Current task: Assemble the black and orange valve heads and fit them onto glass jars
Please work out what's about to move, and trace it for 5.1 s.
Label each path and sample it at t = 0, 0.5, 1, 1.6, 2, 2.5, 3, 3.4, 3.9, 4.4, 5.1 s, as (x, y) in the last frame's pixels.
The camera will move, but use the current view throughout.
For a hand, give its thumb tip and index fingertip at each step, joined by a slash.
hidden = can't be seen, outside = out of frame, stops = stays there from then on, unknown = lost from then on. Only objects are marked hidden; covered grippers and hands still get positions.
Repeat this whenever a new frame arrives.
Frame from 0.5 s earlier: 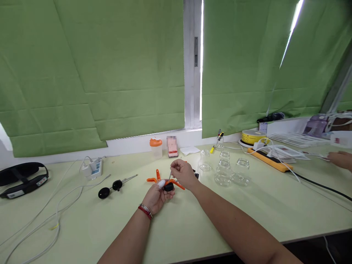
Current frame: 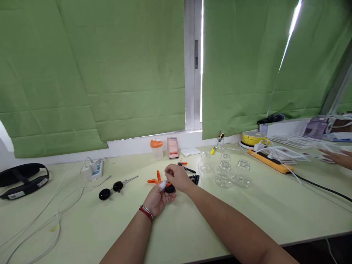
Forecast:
black valve head with metal tube: (171, 188) (170, 190) (169, 190) (171, 189) (172, 196) (167, 188) (167, 186) (167, 186) (167, 186) (167, 186) (163, 185)
curved orange lever: (168, 184) (168, 185) (168, 187) (167, 187) (169, 183) (170, 179) (170, 178) (169, 178) (168, 178) (169, 179) (165, 177)
black plastic spout: (197, 180) (197, 180) (197, 180) (197, 180) (197, 180) hidden hidden hidden (198, 178) (199, 177) (183, 183)
left hand: (167, 181)/(171, 184) (168, 179)/(170, 186) (169, 181)/(169, 188) (170, 180)/(170, 187) (177, 187)/(178, 183) (169, 180)/(170, 180) (167, 179)/(167, 179) (167, 179)/(167, 180) (167, 179)/(166, 180) (167, 179)/(166, 181) (163, 178)/(163, 179)
right hand: (167, 174)/(165, 174) (169, 178)/(166, 179) (170, 184)/(166, 185) (176, 191)/(165, 183) (176, 191)/(163, 179) (189, 182)/(186, 181) (184, 187)/(183, 191) (187, 185)/(185, 186) (197, 180)/(200, 182) (202, 181)/(203, 181) (187, 185)/(187, 185)

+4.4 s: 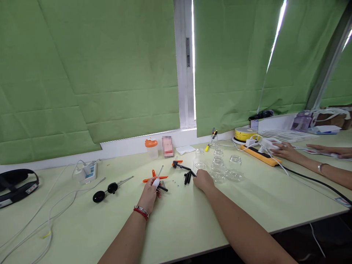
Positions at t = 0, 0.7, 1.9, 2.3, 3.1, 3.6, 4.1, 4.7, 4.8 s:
black plastic spout: (193, 174) (177, 181) (172, 189) stops
left hand: (161, 178)/(161, 180) (157, 177)/(157, 178) (166, 187)/(162, 182) (165, 188)/(161, 182) (165, 189)/(161, 183) (165, 189)/(161, 184) (165, 188)/(162, 181) stops
right hand: (196, 178)/(197, 178) (181, 183)/(181, 183) (177, 194)/(173, 192) (176, 193)/(173, 191) (176, 195)/(172, 193) (176, 195)/(172, 195) (176, 195)/(171, 193) (176, 194)/(170, 191) (176, 194)/(169, 189)

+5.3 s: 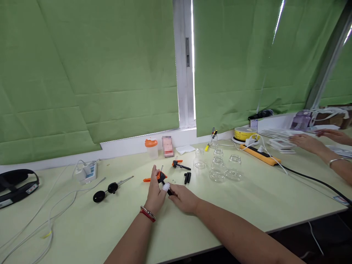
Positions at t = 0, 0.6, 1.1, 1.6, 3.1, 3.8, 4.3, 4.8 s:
black valve head with metal tube: (162, 177) (166, 179) (168, 180) (168, 182) (165, 197) stops
curved orange lever: (158, 175) hidden hidden hidden (157, 206) (156, 202) stops
black plastic spout: (171, 192) (170, 190) (173, 194) (174, 195) (163, 188) (164, 187) stops
left hand: (168, 184)/(161, 169) (178, 201)/(166, 169) (179, 204)/(170, 172) (178, 201)/(170, 171) (164, 180)/(168, 181) (166, 175)/(171, 181) (162, 173)/(171, 182) (166, 177)/(172, 182)
right hand: (171, 197)/(168, 195) (171, 197)/(168, 194) (171, 196)/(171, 196) (171, 189)/(170, 188) (179, 189)/(178, 187) (178, 190)/(180, 188) (178, 189)/(180, 188) (177, 184)/(174, 186)

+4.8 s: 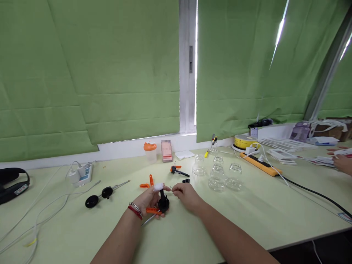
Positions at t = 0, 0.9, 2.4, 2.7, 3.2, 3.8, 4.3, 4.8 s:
left hand: (164, 184)/(170, 190) (171, 186)/(174, 197) (170, 186)/(175, 196) (169, 185)/(174, 196) (168, 185)/(174, 195) stops
right hand: (175, 193)/(172, 194) (170, 197)/(169, 197) (168, 202)/(173, 196) (168, 202)/(173, 196) (168, 203)/(172, 197) (168, 202)/(173, 197) stops

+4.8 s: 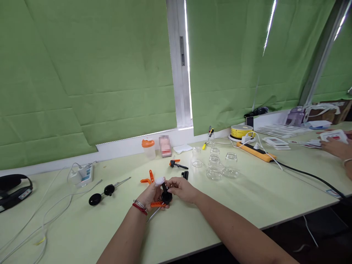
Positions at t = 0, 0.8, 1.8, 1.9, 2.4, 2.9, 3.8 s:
left hand: (165, 177)/(170, 186) (165, 179)/(171, 186) (166, 181)/(171, 181) (166, 181)/(171, 181) (166, 181)/(171, 182) (163, 176)/(172, 183) (168, 183)/(169, 176)

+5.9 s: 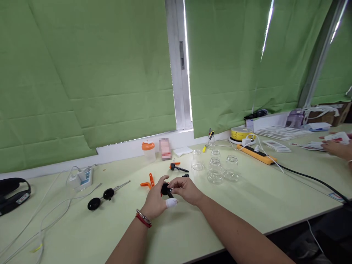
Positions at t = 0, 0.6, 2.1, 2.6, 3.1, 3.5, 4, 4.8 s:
black valve head with metal tube: (166, 189) (164, 180) (158, 169) (161, 171) stops
black plastic spout: (170, 195) (168, 188) (165, 171) (167, 174) (169, 175) stops
black valve head with metal tube: (109, 194) (109, 194) (109, 194) (109, 194) (106, 194) (108, 196) (115, 194) (142, 184)
curved orange lever: (146, 184) (146, 184) (146, 184) (146, 184) (146, 184) (144, 186) (141, 197) (173, 168)
left hand: (175, 201)/(170, 177) (175, 197)/(165, 170) (140, 185)/(135, 179) (137, 185)/(132, 181) (117, 188)/(109, 183) (119, 191)/(115, 187) (123, 193)/(120, 190) (148, 183)/(146, 179)
right hand: (171, 192)/(170, 189) (169, 192)/(169, 199) (168, 173)/(170, 176) (170, 176)/(172, 177) (165, 179)/(165, 174) (145, 203)/(148, 198) (148, 210)/(149, 205) (177, 188)/(175, 173)

